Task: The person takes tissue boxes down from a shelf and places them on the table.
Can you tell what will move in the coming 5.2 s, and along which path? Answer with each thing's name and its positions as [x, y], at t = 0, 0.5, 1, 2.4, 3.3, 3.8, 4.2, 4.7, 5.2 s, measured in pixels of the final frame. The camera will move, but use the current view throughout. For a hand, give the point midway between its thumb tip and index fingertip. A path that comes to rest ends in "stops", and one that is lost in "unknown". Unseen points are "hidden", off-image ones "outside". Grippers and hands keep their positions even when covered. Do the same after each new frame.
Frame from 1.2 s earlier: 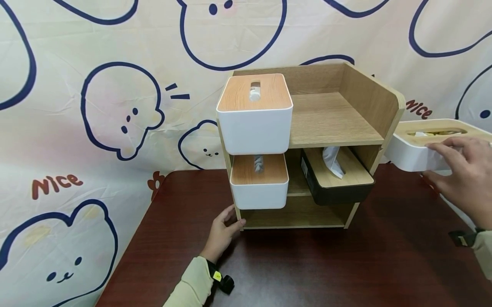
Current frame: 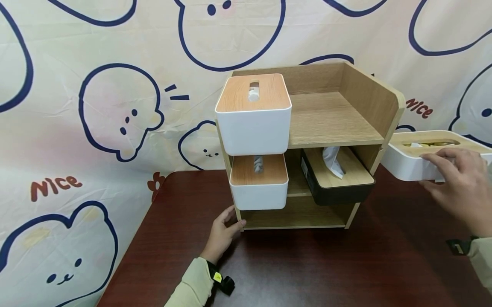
shallow white tissue box with pale bamboo lid: [434, 154] [432, 158] [429, 161] [414, 178] [411, 183] [410, 185] [409, 186] [407, 188] [406, 189]
right hand: [421, 171] [419, 176] [414, 180] [397, 194] [396, 197] [392, 197] [387, 198] [392, 200] [391, 200]

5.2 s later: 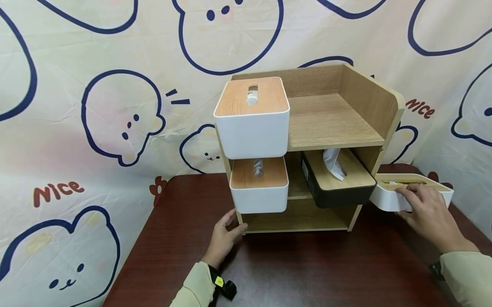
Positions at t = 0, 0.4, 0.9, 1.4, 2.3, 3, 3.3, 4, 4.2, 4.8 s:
shallow white tissue box with pale bamboo lid: [408, 190] [407, 191] [406, 192] [404, 193] [401, 193] [401, 194] [400, 193] [400, 194] stops
right hand: [393, 202] [392, 203] [391, 203] [383, 203] [381, 206] [383, 209] [383, 208] [382, 209] [381, 209] [376, 211]

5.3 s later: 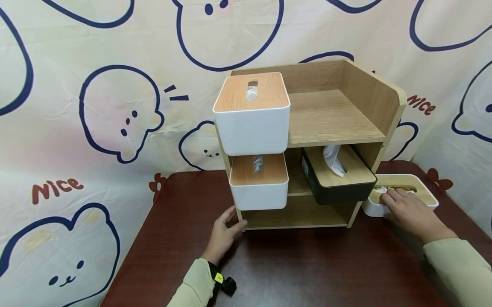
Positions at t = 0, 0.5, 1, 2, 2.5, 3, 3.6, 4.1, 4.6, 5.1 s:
shallow white tissue box with pale bamboo lid: [398, 194] [397, 194] [383, 202] stops
right hand: [378, 210] [376, 209] [375, 206] [379, 191] [377, 189] [374, 184] [372, 181] stops

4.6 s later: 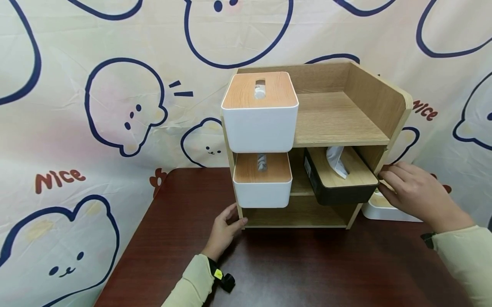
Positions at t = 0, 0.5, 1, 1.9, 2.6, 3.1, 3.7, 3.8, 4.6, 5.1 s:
right hand: [373, 180] [375, 180] [376, 176] [374, 164] [363, 154] [355, 153] [349, 149] stops

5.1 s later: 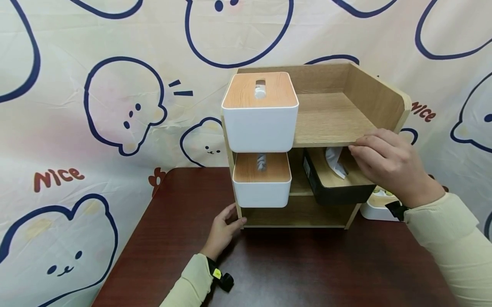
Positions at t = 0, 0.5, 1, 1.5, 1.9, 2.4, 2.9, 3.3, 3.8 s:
right hand: [347, 151] [346, 149] [336, 148] [331, 144] [326, 140] [323, 139] [317, 136] [309, 136] [300, 132]

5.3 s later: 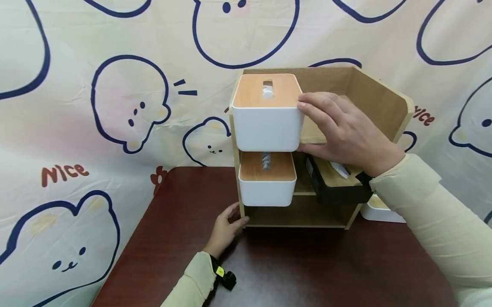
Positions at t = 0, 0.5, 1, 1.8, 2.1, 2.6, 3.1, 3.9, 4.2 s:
tall white tissue box with orange wood lid: [268, 112] [268, 112] [268, 112] [268, 112] [271, 112] [274, 111] [277, 109] [283, 104] [284, 105]

